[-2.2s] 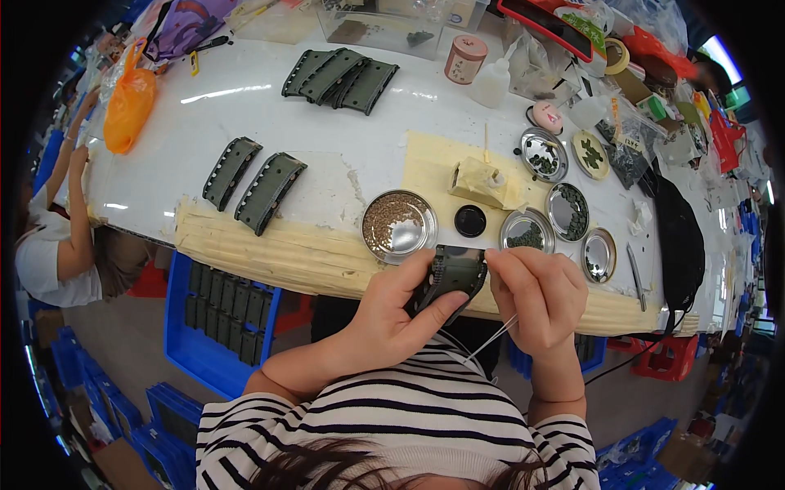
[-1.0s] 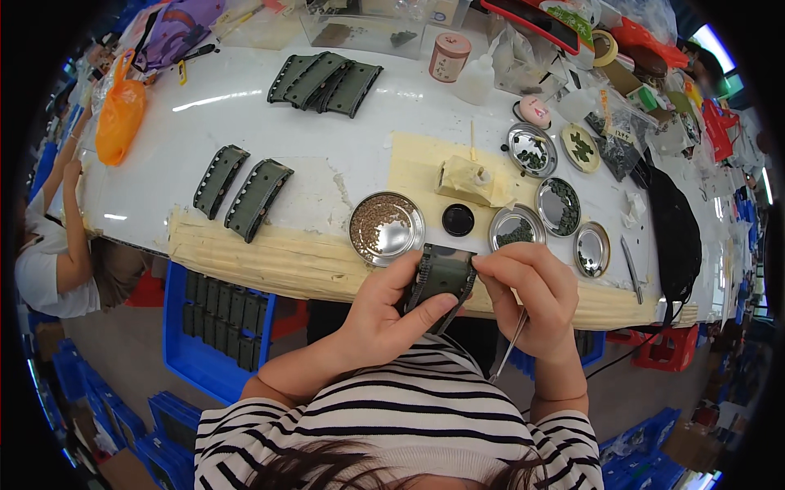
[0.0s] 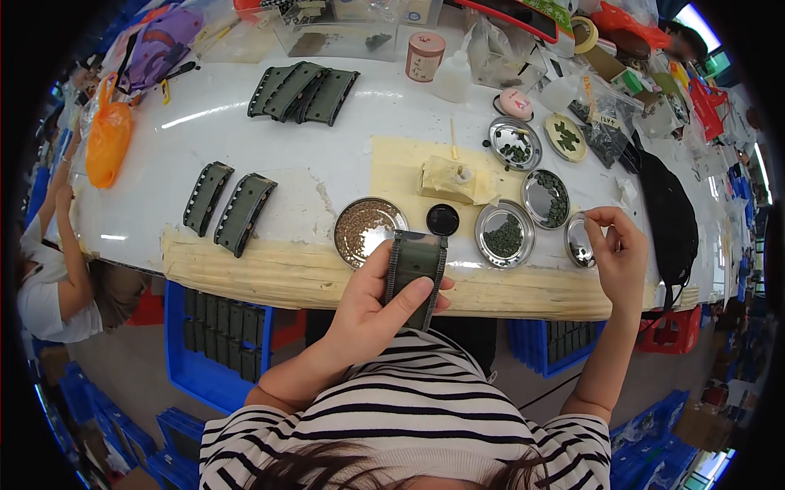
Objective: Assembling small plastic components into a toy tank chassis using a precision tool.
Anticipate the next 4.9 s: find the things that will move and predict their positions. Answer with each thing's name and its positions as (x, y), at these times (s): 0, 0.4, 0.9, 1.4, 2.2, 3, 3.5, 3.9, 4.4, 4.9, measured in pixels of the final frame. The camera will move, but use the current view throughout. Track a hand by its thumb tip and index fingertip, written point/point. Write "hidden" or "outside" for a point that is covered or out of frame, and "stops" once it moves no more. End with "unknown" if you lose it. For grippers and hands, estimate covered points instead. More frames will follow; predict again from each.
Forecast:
green toy tank chassis panel: (415, 276) (412, 275) (413, 277) (400, 264) (431, 285) (438, 285) (440, 282) (406, 286) stops
metal tweezers: (525, 323) (533, 318) (495, 328) (500, 325) (474, 346) (468, 353) (504, 344) (519, 329) (504, 346) (509, 333)
left hand: (424, 285)/(428, 246) (429, 293)/(439, 260) (419, 272)/(431, 276) (424, 274)/(426, 275) (438, 305)/(434, 226) (435, 308)/(433, 234) (438, 306)/(443, 239) (392, 296)/(426, 249) (369, 267)/(430, 240) (366, 264)/(428, 237)
right hand: (589, 227)/(590, 219) (476, 278)/(471, 266) (442, 281)/(441, 273) (444, 287)/(447, 267) (454, 287)/(453, 261) (451, 291)/(448, 267) (456, 289)/(466, 268) (466, 284)/(469, 255) (451, 295)/(448, 262) (456, 290)/(458, 252)

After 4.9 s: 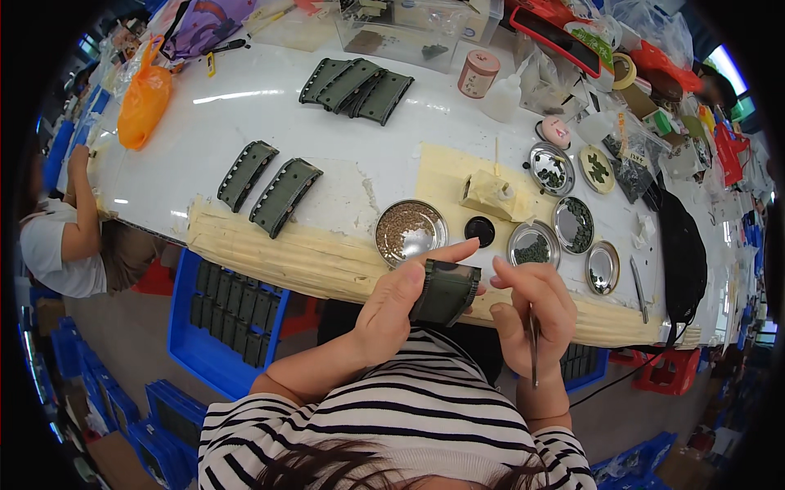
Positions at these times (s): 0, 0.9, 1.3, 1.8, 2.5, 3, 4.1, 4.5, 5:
green toy tank chassis panel: (445, 292) (436, 276) (447, 291) (450, 295) (450, 274) (443, 281) stops
metal tweezers: (534, 343) (525, 219) (584, 284) (578, 268) (546, 231) (571, 286) (590, 265) (540, 221) (565, 275)
thin glue applicator stick: hidden (507, 183) (519, 229) (511, 232) (518, 190) (507, 243) (524, 227) (518, 186) (502, 244)
left hand: (412, 262)/(467, 246) (408, 227)/(459, 240) (425, 236)/(478, 252) (429, 238)/(483, 257) (424, 241)/(464, 229) (463, 300)/(467, 251) (461, 299)/(465, 253) (460, 296)/(461, 251) (465, 301)/(469, 259)
right hand: (489, 298)/(498, 262) (509, 190)/(515, 181) (527, 232)/(531, 219) (529, 228)/(524, 219) (526, 191)/(534, 185) (515, 242)/(515, 231) (543, 221)/(537, 215) (527, 186)/(535, 182) (515, 238)/(507, 235)

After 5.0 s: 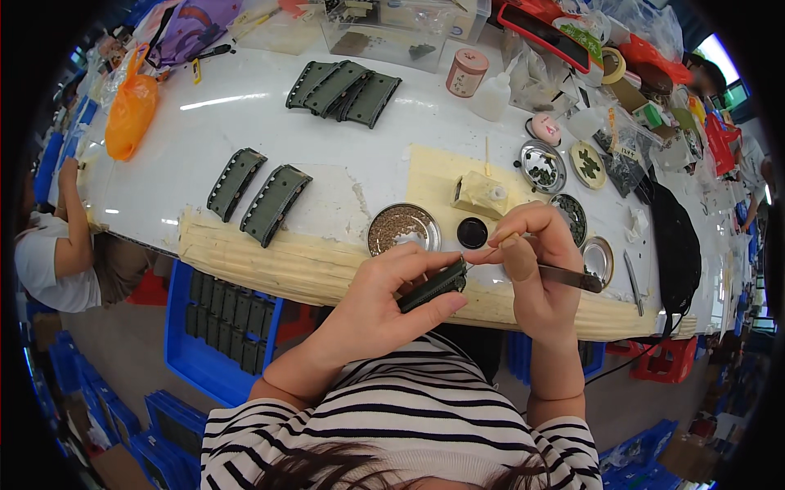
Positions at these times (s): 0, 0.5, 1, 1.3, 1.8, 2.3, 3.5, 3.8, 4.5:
green toy tank chassis panel: (435, 285) (434, 284) (440, 269) (436, 282) (439, 290) (299, 224) (292, 209) stops
green toy tank chassis panel: (335, 87) (335, 87) (335, 87) (335, 87) (335, 87) (335, 87) (423, 319) (432, 287) (435, 284)
green toy tank chassis panel: (275, 203) (275, 203) (275, 203) (275, 203) (275, 203) (271, 183) stops
metal tweezers: (559, 276) (577, 259) (525, 220) (543, 310) (520, 344) (552, 330) (492, 367) (521, 328) (564, 257)
thin glue applicator stick: (495, 246) (512, 231) (507, 184) hidden hidden hidden hidden hidden hidden
left hand: (460, 303)/(463, 261) (457, 302)/(456, 259) (399, 246)/(457, 235) (396, 245)/(467, 250) (405, 255)/(466, 261) (318, 238)/(293, 200) (404, 343)/(401, 302) (411, 288)/(445, 234) (445, 284)/(444, 232)
right hand: (508, 240)/(500, 237) (528, 217)/(523, 211) (511, 192)/(516, 183) (502, 256)/(506, 231) (482, 284)/(490, 260) (510, 273)/(515, 265) (440, 348)/(463, 281) (498, 340)/(508, 268) (536, 252)/(536, 248)

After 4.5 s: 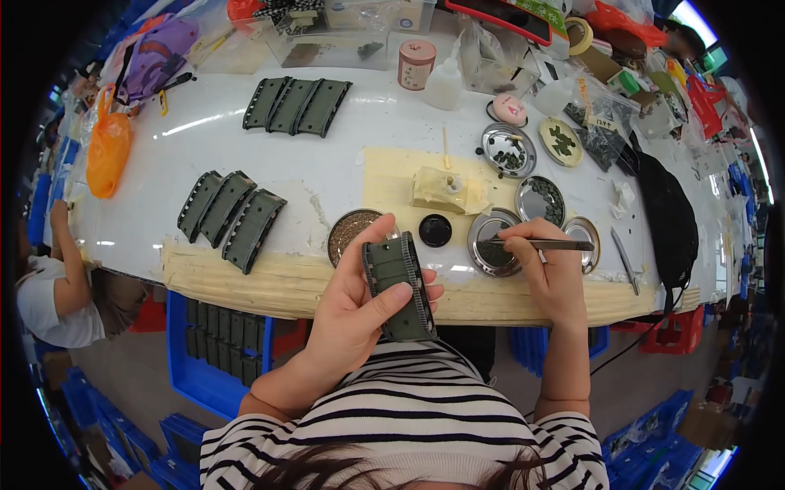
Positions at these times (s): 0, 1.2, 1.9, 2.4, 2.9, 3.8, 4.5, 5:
green toy tank chassis panel: (399, 288) (434, 307) (419, 283) (411, 278) (410, 275) (357, 264) (356, 263) (367, 260)
metal tweezers: (540, 244) (532, 285) (516, 315) (510, 314) (508, 311) (494, 255) (494, 256) (507, 307)
left hand: (405, 288)/(402, 233) (414, 268)/(448, 296) (409, 270)/(428, 288) (403, 268)/(426, 280) (405, 270)/(424, 279) (356, 257)/(354, 213) (343, 251)/(351, 219) (347, 247)/(372, 221)
right hand: (509, 242)/(508, 237) (488, 291)/(471, 283) (465, 306)/(452, 287) (465, 300)/(449, 282) (466, 298)/(449, 282) (462, 241)/(456, 232) (460, 241)/(455, 229) (488, 291)/(446, 274)

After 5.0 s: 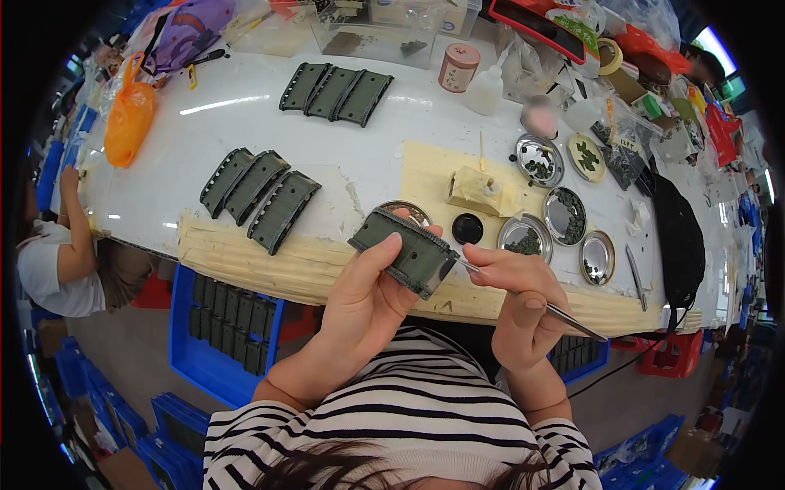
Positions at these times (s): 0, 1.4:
right hand: (524, 289)/(483, 270) (497, 298)/(474, 278)

